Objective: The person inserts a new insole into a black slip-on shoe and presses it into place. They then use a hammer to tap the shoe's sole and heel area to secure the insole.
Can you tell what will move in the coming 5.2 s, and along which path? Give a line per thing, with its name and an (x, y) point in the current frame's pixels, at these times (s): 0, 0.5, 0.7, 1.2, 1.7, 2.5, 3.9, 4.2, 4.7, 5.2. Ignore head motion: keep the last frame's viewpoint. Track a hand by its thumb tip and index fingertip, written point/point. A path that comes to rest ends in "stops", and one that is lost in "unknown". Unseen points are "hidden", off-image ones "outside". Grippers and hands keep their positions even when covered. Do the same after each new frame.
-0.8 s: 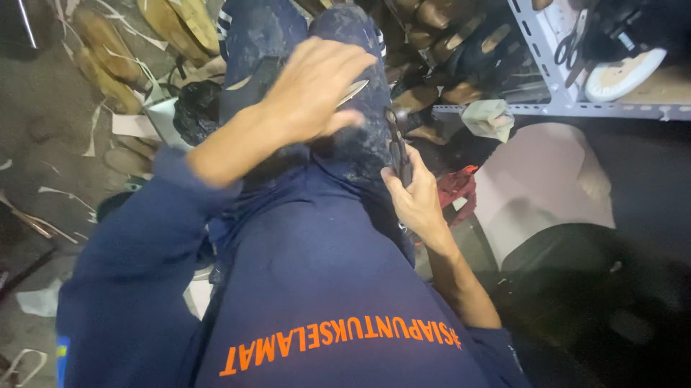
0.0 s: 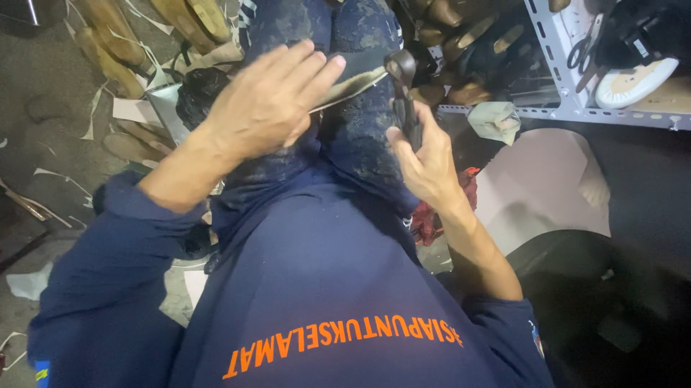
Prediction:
black slip-on shoe on a wooden last: (318, 82) (309, 86) (312, 85) (314, 75) (320, 74) (301, 84) (329, 86) (329, 86) (330, 75) (326, 55)
metal hammer-head lasting pliers: (405, 99) (408, 54) (395, 61) (392, 56) (411, 56) (305, 101) (394, 138) (396, 141) (392, 125) (386, 106)
left hand: (298, 94)/(333, 60) (294, 107)/(283, 96) (302, 90)/(299, 95) (309, 86)/(304, 85) (293, 88)/(290, 97) (321, 96)/(309, 67) (344, 93)/(358, 71) (344, 91)/(352, 66) (342, 97)/(357, 59) (344, 96)/(355, 45)
right hand: (395, 130)/(395, 112) (377, 81)/(401, 52) (364, 82)/(399, 50) (368, 79)/(385, 52) (378, 78)/(404, 45) (330, 62)/(315, 64) (394, 161)/(394, 151) (401, 157)/(408, 158) (399, 144)/(408, 156) (387, 124)/(395, 141)

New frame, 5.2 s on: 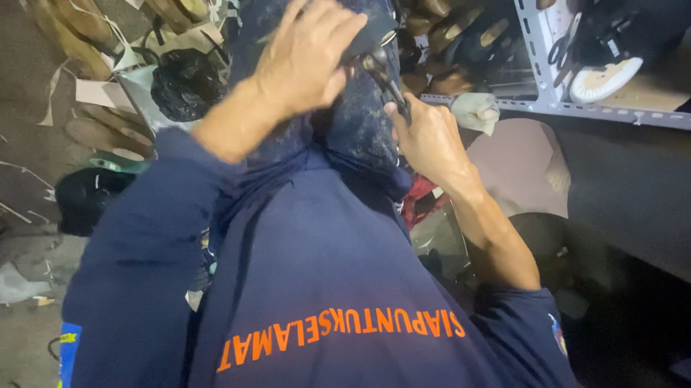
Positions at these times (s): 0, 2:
black slip-on shoe on a wooden last: (329, 32) (326, 67)
left hand: (346, 78)/(362, 21) (349, 64)/(347, 52)
right hand: (392, 107)/(399, 125) (384, 127)/(406, 81)

